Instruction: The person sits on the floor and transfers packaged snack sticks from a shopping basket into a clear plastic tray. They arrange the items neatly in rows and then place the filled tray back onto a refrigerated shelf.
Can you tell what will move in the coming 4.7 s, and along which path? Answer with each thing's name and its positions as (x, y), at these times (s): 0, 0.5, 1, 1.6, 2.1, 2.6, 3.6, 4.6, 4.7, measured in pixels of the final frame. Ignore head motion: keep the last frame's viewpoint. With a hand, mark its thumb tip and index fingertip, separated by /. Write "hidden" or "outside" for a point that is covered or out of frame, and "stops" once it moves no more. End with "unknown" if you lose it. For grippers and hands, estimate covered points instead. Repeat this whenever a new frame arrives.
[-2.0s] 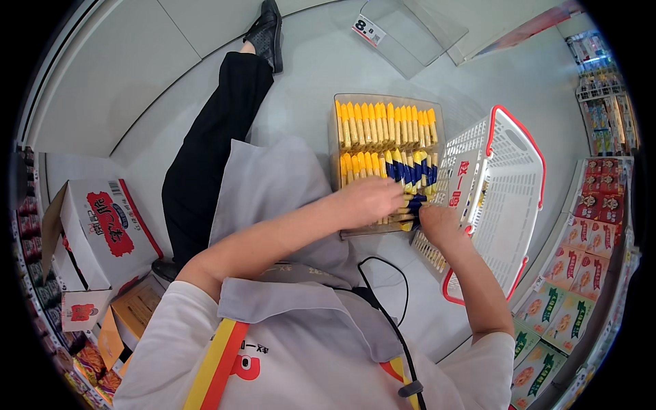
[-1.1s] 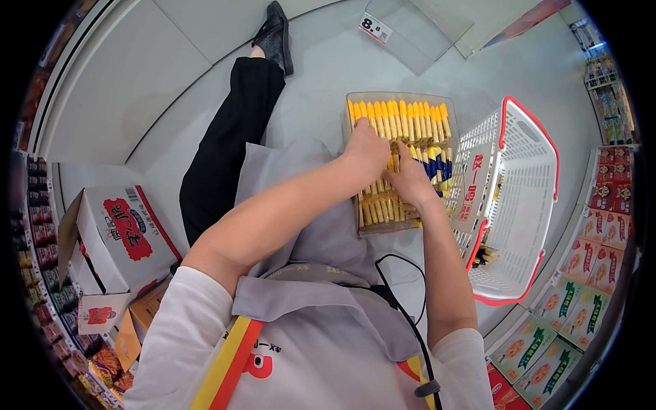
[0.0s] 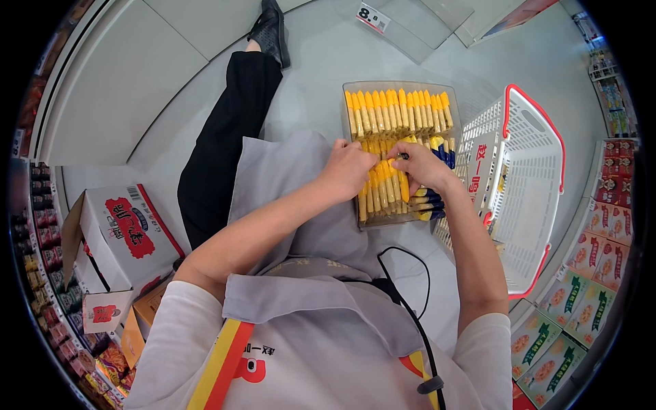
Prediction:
left hand: (363, 175)/(369, 172) (381, 186)/(385, 179) (390, 198)/(395, 177) (394, 177)/(396, 153) (347, 107)/(354, 99) (355, 112)/(362, 104) (363, 128)/(366, 124) (387, 145)/(387, 124) (384, 144)/(386, 124)
right hand: (394, 163)/(391, 160) (407, 206)/(398, 168) (411, 196)/(407, 169) (495, 239)/(498, 225) (467, 123)/(459, 112) (392, 101)/(382, 93) (379, 120)/(383, 111) (517, 210)/(518, 199) (506, 221)/(508, 207)

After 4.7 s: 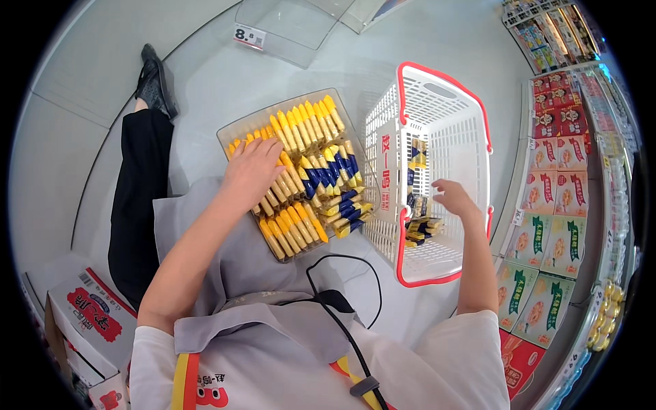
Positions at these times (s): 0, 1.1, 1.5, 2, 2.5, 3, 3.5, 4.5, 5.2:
bunch of blue-and-yellow snack packs: hidden (421, 193) (450, 158) (249, 149) (262, 150) stops
bunch of blue-and-yellow snack packs: (417, 154) hidden hidden hidden hidden (422, 161) (435, 147) (250, 140) (257, 135)
left hand: (278, 169)/(275, 148) (275, 176)/(285, 153) (281, 180)/(289, 156) (286, 185)/(287, 163) (261, 160)/(263, 150) (263, 164)/(265, 149) (268, 164)/(267, 149) (270, 175)/(266, 158) (268, 147)/(260, 138)
right hand: (436, 197)/(434, 182) (414, 205)/(418, 191) (457, 161)/(459, 146) (272, 149)/(263, 131) (361, 115)/(347, 114) (404, 174)/(412, 179) (422, 152)/(425, 151) (270, 139)/(262, 123) (419, 192)/(421, 187)

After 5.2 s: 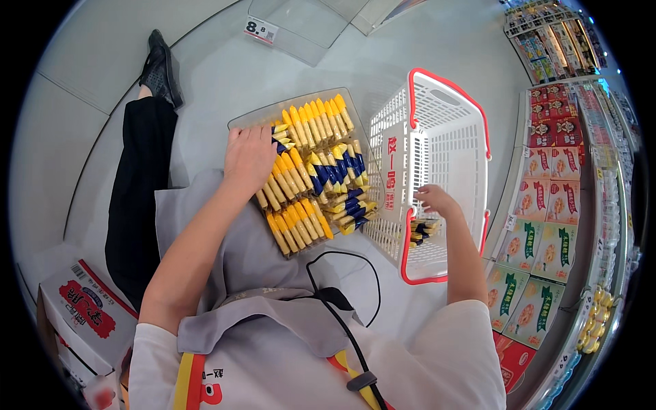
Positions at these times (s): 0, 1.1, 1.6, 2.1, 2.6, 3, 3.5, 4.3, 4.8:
bunch of blue-and-yellow snack packs: hidden (254, 127) (268, 111) stops
bunch of blue-and-yellow snack packs: hidden hidden (420, 222) (421, 213) (422, 208) (425, 148) (316, 114) stops
left hand: (275, 143)/(268, 133) (270, 155)/(270, 140) (266, 153)/(266, 126) (271, 195)/(280, 172) (273, 170)/(284, 149) (268, 177)/(281, 152) (286, 162)/(299, 141) (300, 156)/(308, 134) (300, 156)/(322, 131)
right hand: (419, 194)/(420, 189) (270, 121)/(263, 111) (442, 169)/(444, 164) (420, 218)/(423, 212) (415, 209)/(419, 199) (417, 145)/(439, 115) (310, 115)/(332, 98) (314, 111)/(325, 102) (371, 95)/(365, 96)

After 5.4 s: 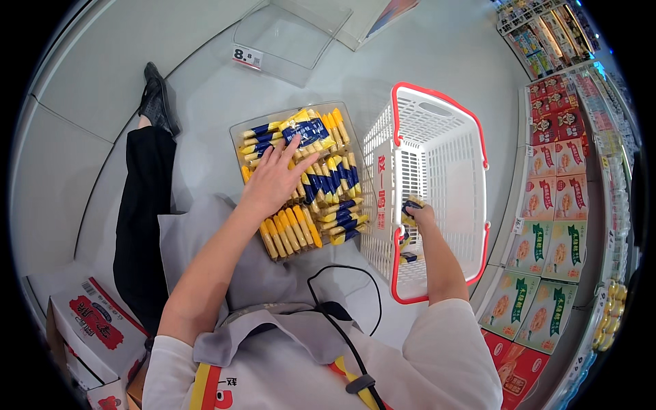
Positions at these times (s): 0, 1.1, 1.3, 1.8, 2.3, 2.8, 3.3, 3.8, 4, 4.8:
bunch of blue-and-yellow snack packs: (305, 132) (305, 132) (305, 132) (305, 132) (309, 133) (312, 134) (319, 131) (322, 129) (307, 121) (312, 129)
bunch of blue-and-yellow snack packs: (411, 210) (454, 179) (387, 127) (335, 126) (329, 125) (346, 128) (342, 124) (350, 128) (339, 125) (339, 125)
left hand: (294, 175)/(315, 152) (310, 160)/(332, 139) (320, 154)/(334, 142) (323, 156)/(335, 144) (308, 157)/(324, 132) (307, 164)/(300, 129) (322, 158)/(314, 117) (338, 165)/(329, 135) (329, 152)/(318, 128) (266, 192)/(275, 186)
right hand: (409, 206)/(415, 206) (455, 179)/(456, 168) (392, 130)/(398, 113) (337, 143)/(349, 105) (337, 135)/(339, 100) (311, 152)/(323, 125) (343, 134)/(357, 130) (355, 147)/(362, 128) (398, 132)/(401, 116) (400, 227)/(396, 214)

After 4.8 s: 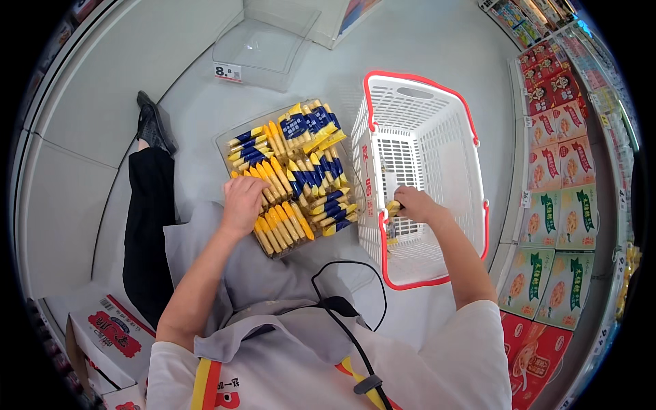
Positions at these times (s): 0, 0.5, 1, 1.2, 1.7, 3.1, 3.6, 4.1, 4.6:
bunch of blue-and-yellow snack packs: (395, 208) (415, 215) (295, 124) (292, 129) stops
left hand: (260, 192)/(268, 186) (271, 195)/(275, 189) (270, 195)/(275, 184) (267, 199)/(273, 187) (263, 197)/(271, 187) (267, 195)/(275, 186) (251, 157)/(254, 141) (255, 162)/(258, 130) (262, 157)/(267, 127)
right hand: (401, 217)/(397, 205) (409, 218)/(414, 205) (288, 130)/(309, 118) (335, 110)/(353, 105) (377, 172)/(380, 154) (349, 167)/(363, 152) (409, 151)/(411, 145) (395, 237)/(392, 220) (421, 210)/(428, 189)

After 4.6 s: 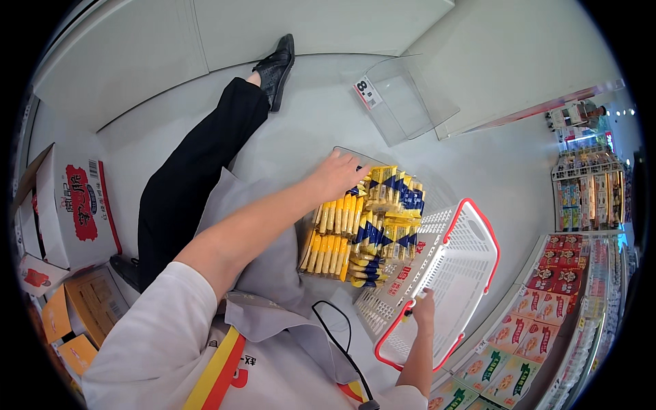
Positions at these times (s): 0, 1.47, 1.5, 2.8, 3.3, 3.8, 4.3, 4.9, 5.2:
bunch of blue-and-yellow snack packs: hidden (379, 173) (382, 180) (350, 222) (349, 269) (375, 272) stops
bunch of blue-and-yellow snack packs: hidden (381, 166) (383, 172) (351, 216) (362, 233) (371, 234) stops
bunch of blue-and-yellow snack packs: hidden (389, 160) (391, 168) (355, 215) (354, 266) (376, 270) stops
bunch of blue-and-yellow snack packs: (416, 301) (387, 238) (387, 238) (380, 230) (387, 233) stops
left hand: (346, 184)/(369, 166) (368, 189)/(390, 147) (373, 198)/(387, 152) (353, 227)/(350, 213) (343, 254)/(350, 240) (359, 236)/(362, 217) (328, 219)/(335, 202) (271, 189)/(279, 182) (288, 190)/(296, 185)
right hand: (413, 303)/(428, 292) (429, 190)/(425, 179) (435, 192)/(432, 181) (383, 243)/(396, 231) (345, 274)/(352, 264) (372, 281)/(376, 272) (397, 316)/(406, 298) (378, 289)/(375, 290) (365, 301)/(363, 306)

